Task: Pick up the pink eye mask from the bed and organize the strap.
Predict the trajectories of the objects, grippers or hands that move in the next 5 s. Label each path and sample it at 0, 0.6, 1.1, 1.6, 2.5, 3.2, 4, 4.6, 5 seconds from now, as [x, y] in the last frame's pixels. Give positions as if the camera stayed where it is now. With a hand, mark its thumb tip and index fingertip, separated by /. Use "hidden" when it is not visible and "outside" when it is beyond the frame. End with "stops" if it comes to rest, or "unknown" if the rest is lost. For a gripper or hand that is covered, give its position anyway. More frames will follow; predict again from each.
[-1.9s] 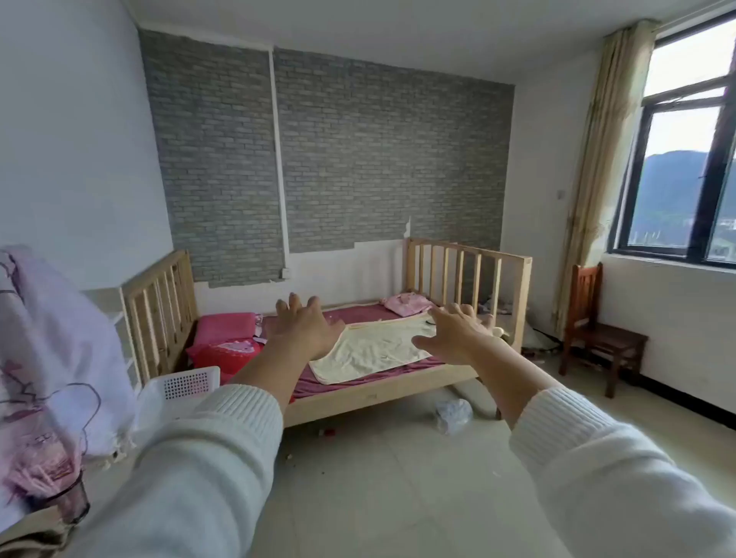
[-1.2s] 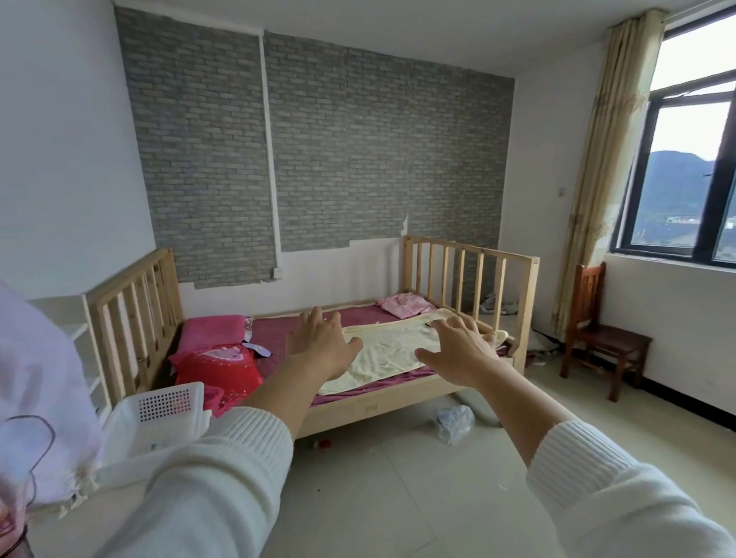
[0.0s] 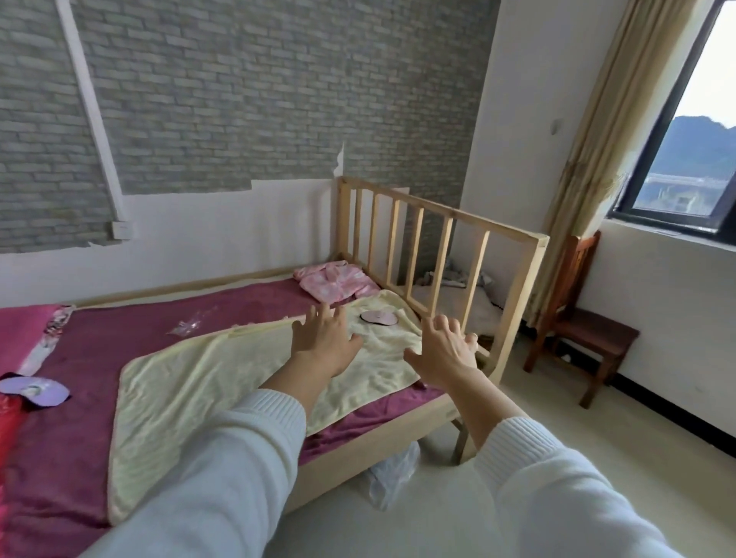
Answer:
pink eye mask: [379, 318] [379, 318] [379, 318] [379, 318] [378, 277] [380, 284] [349, 341] [175, 467] outside
left hand: [359, 334]/[339, 316] [393, 271]/[381, 270] [379, 297]/[372, 297] [374, 329]/[370, 315] [372, 268]/[373, 267] [380, 279]/[376, 281] [359, 327]/[366, 336] [150, 533]/[163, 533] outside
right hand: [402, 349]/[423, 318] [413, 280]/[422, 271] [400, 294]/[405, 292] [388, 324]/[390, 312] [390, 278]/[383, 274] [406, 271]/[408, 275] [387, 338]/[394, 335] [208, 478]/[192, 489] outside

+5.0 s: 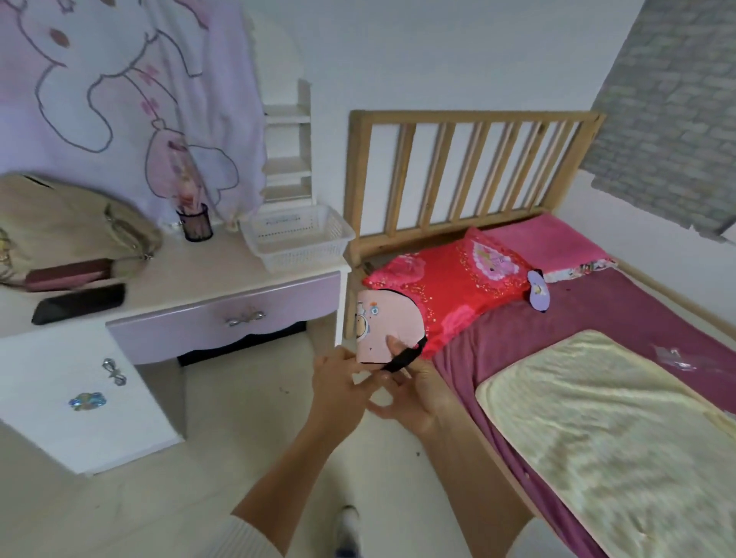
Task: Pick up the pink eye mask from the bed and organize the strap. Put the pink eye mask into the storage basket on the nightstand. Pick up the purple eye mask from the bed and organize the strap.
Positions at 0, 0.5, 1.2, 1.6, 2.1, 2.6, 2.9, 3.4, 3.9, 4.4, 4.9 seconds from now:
pink eye mask: [389, 327] [354, 249] [284, 236] [279, 255] stops
purple eye mask: [538, 290] [538, 290] [538, 290] [538, 290] [538, 290] [538, 290] [538, 290] [536, 275] [511, 250] [446, 212] [400, 199]
left hand: [383, 370]/[384, 364] [332, 248]/[335, 251] [264, 230]/[257, 225] [265, 237]/[262, 228] [407, 237]/[411, 234] [491, 270]/[494, 266] [482, 292]/[485, 285] [484, 291]/[488, 285] [498, 245]/[503, 241] [441, 198]/[447, 202] [392, 199]/[393, 202]
right hand: [385, 343]/[379, 346] [362, 256]/[364, 254] [294, 231]/[293, 226] [301, 240]/[304, 242] [428, 247]/[428, 246] [527, 286]/[525, 287] [529, 297]/[539, 297] [537, 288]/[532, 289] [523, 254]/[515, 247] [464, 221]/[452, 213] [433, 215]/[438, 222]

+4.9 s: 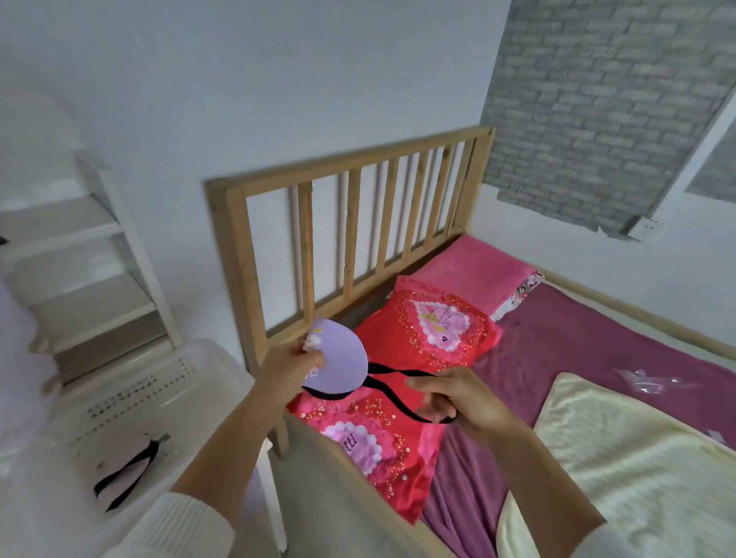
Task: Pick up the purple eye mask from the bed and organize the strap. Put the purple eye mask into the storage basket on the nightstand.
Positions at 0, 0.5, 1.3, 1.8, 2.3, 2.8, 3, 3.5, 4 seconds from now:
purple eye mask: [335, 359] [380, 363] [372, 352] [354, 356] [379, 342] [381, 340] [390, 333] [356, 371] [214, 389]
left hand: [320, 360]/[322, 363] [364, 366]/[348, 371] [360, 360]/[370, 350] [343, 363]/[347, 354] [371, 355]/[371, 345] [394, 383]/[390, 376] [378, 376]/[376, 370] [325, 376]/[327, 378] [179, 415]/[174, 408]
right hand: [407, 387]/[423, 405] [472, 368]/[460, 378] [410, 362]/[442, 377] [415, 344]/[399, 371] [395, 363]/[390, 357] [393, 358]/[384, 360] [403, 357]/[398, 354] [372, 373]/[369, 374] [245, 381]/[237, 381]

